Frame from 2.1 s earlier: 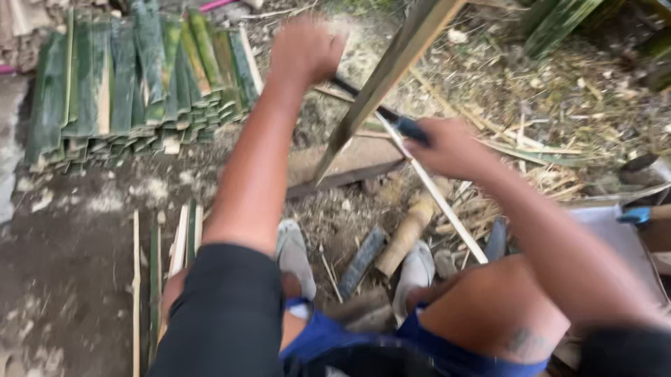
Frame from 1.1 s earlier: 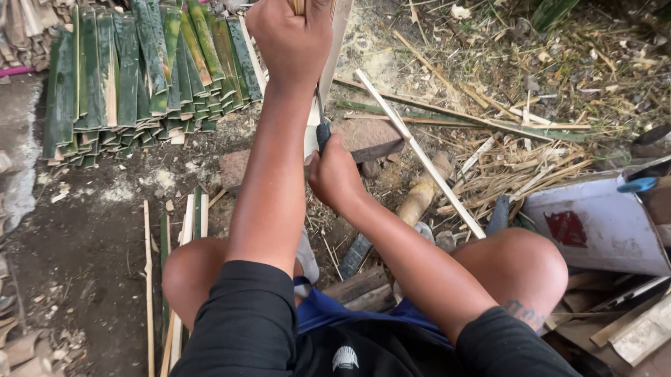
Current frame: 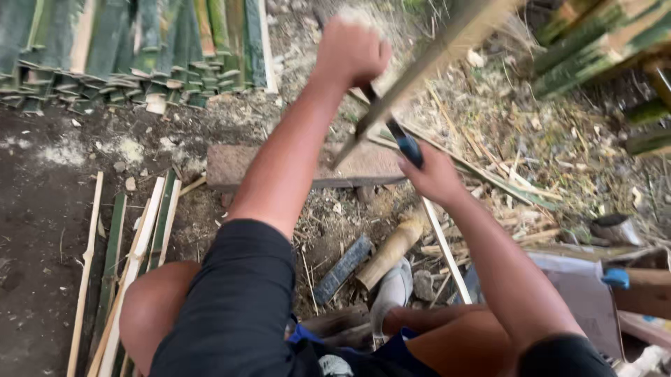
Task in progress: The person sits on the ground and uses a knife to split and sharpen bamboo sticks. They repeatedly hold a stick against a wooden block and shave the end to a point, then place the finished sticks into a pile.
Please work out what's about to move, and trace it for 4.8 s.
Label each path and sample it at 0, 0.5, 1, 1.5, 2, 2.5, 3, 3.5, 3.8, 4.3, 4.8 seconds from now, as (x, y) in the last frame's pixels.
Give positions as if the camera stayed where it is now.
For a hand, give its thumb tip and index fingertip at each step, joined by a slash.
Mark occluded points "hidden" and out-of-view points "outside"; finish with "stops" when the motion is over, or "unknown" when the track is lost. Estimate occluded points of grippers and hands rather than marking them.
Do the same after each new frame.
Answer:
long knife with blue and black handle: (390, 121) (399, 142) (403, 139) (356, 168) (346, 162) (334, 177) (336, 187) (377, 181) (381, 186) (470, 166) (522, 333)
wide split bamboo piece: (425, 65) (442, 84) (460, 65) (370, 75) (388, 98) (380, 92) (386, 98) (338, 84) (348, 85) (364, 88) (449, 353)
left hand: (393, 34)/(371, 49) (377, 41)/(359, 59) (376, 42)/(352, 61) (395, 44)/(378, 28) (424, 54)/(409, 48) (410, 48)/(395, 36) (426, 55)/(409, 53) (364, 10)/(354, 11) unknown
right hand: (403, 164)/(413, 159) (404, 175)/(415, 174) (410, 188)/(415, 188) (356, 197)/(363, 205) (348, 197)/(357, 197) (332, 208)/(344, 210) (338, 223)/(347, 224) (376, 223)/(383, 224) (377, 228)/(388, 231) (439, 255)/(439, 253) outside

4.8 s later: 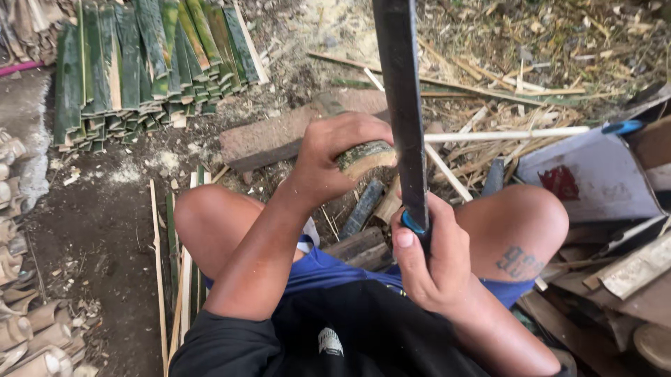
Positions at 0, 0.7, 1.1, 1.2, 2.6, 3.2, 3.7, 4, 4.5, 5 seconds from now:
long knife with blue and black handle: (404, 115) (355, 124) (364, 129) (355, 135) (328, 114) (373, 65) (406, 114) outside (349, 29) (336, 14)
wide split bamboo piece: (356, 147) (363, 161) (369, 166) (375, 169) (370, 151) (388, 123) (390, 88) (384, 52) (362, 60) (340, 74)
left hand: (386, 163)/(394, 133) (400, 195)/(399, 154) (407, 191)/(406, 159) (407, 187)/(406, 160) (406, 181)/(407, 157) (357, 145)/(385, 88) outside unknown
right hand: (405, 228)/(413, 190) (384, 240)/(396, 205) (398, 261)/(412, 229) (396, 264)/(417, 231) (388, 263)/(409, 231) (395, 210)/(418, 189) (396, 149)/(416, 134) (398, 105)/(424, 103) (365, 134)/(393, 131) (355, 139)/(367, 130)

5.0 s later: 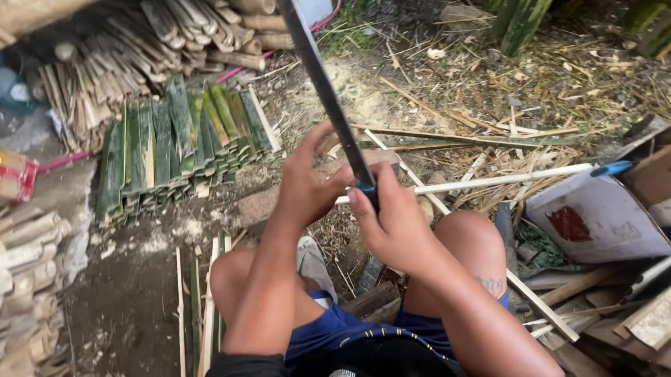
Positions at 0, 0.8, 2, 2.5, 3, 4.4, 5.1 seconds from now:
long knife with blue and black handle: (330, 103) (337, 150) (339, 94) (355, 119) outside (328, 177) (352, 225)
wide split bamboo piece: (338, 145) (362, 185) (353, 158) (353, 115) (374, 35) (213, 105) (304, 121)
left hand: (346, 159)/(328, 120) (360, 194)/(365, 170) (282, 121)/(307, 86) (359, 65)/(342, 63) outside (228, 113)/(237, 94) (321, 102)/(320, 100)
right hand: (355, 195)/(365, 186) (390, 268)/(407, 239) (371, 209)/(388, 195) (367, 173)/(383, 166) (441, 52)/(462, 45) (329, 187)/(335, 182) (352, 236)/(363, 245)

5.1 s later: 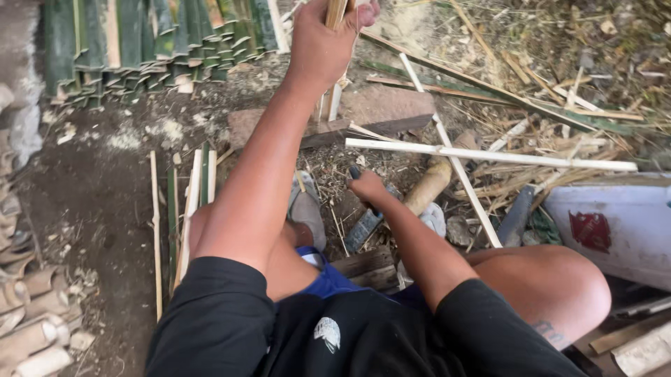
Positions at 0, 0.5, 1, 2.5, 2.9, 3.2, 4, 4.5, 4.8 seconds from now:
long knife with blue and black handle: (353, 172) (325, 158) (296, 144) (506, 106) (519, 113) (485, 111) (485, 99) (512, 90) (499, 95)
wide split bamboo piece: (335, 42) (159, 211) (193, 277) hidden hidden hidden hidden hidden hidden
thin pale bamboo strip: (453, 159) (453, 159) (453, 159) (453, 159) (453, 159) (453, 159) (437, 59) (494, 60) (494, 60)
thin pale bamboo strip: (491, 156) (491, 156) (491, 156) (435, 83) (426, 126) (465, 162) (440, 101) (414, 77) (467, 103)
left hand: (367, 20)/(366, 15) (188, 168)/(183, 167) (203, 270)/(200, 268) (372, 56)/(362, 52) (399, 82)/(401, 72) (440, 126)/(457, 120) (395, 66)/(394, 54) (377, 86)/(378, 79) (409, 110)/(418, 91)
right hand: (349, 184)/(358, 196) (363, 175)/(368, 166) (365, 185)/(365, 169) (529, 176)/(546, 165) (522, 171)/(543, 164) (503, 177)/(525, 170) (493, 149)/(511, 142) (507, 150)/(529, 146) (501, 151)/(525, 146)

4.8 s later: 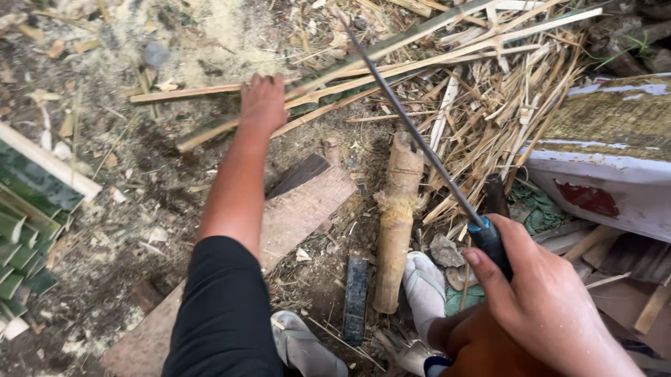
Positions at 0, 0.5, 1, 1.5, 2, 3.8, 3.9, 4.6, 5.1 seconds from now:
long knife with blue and black handle: (414, 131) (382, 155) (391, 143) (416, 161) (388, 167) (242, 292) (256, 254) (263, 303) outside
bunch of green and tan bamboo strips: (362, 82) (395, 94) (405, 83) (402, 78) outside outside stops
yellowish bamboo stick with a node: hidden hidden (395, 74) (349, 77) (143, 249) outside outside hidden hidden
left hand: (286, 117)/(281, 84) (325, 146)/(310, 96) (318, 146)/(308, 102) (297, 116)/(296, 94) (129, 292)/(84, 293) outside unknown
right hand: (468, 256)/(492, 219) (455, 271)/(470, 228) (460, 269)/(475, 231) (470, 275)/(484, 237) (452, 270)/(462, 236) (301, 330)/(301, 310) (321, 310)/(318, 284) (348, 363)/(344, 322) outside

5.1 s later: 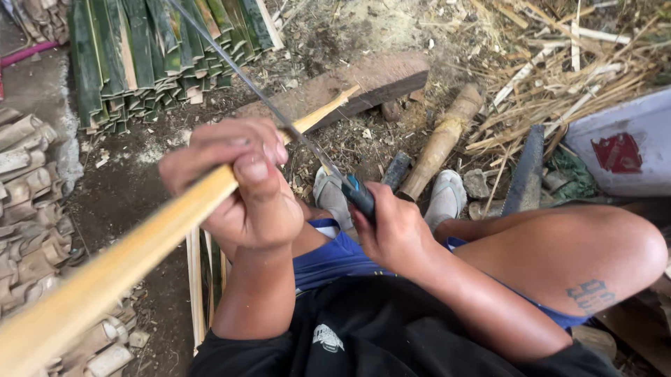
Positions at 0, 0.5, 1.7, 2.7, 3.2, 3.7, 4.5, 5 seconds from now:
long knife with blue and black handle: (273, 110) (243, 108) (342, 109) (363, 102) (371, 105) (346, 131) (300, 125) (313, 123)
yellowish bamboo stick with a node: (210, 191) (204, 205) outside outside (166, 100) (228, 129) (230, 173) (236, 158)
left hand: (251, 158)/(230, 150) (235, 169)/(213, 167) outside outside (149, 141)/(149, 129) (292, 134)/(269, 123) (307, 152)/(289, 145) (297, 147)/(278, 141)
right hand: (356, 208)/(365, 181) (342, 192)/(356, 174) (351, 136)/(361, 126) (370, 149)/(381, 149) (397, 175)/(404, 164) (388, 209)/(394, 188) (367, 221)/(374, 200) (358, 211)/(373, 203)

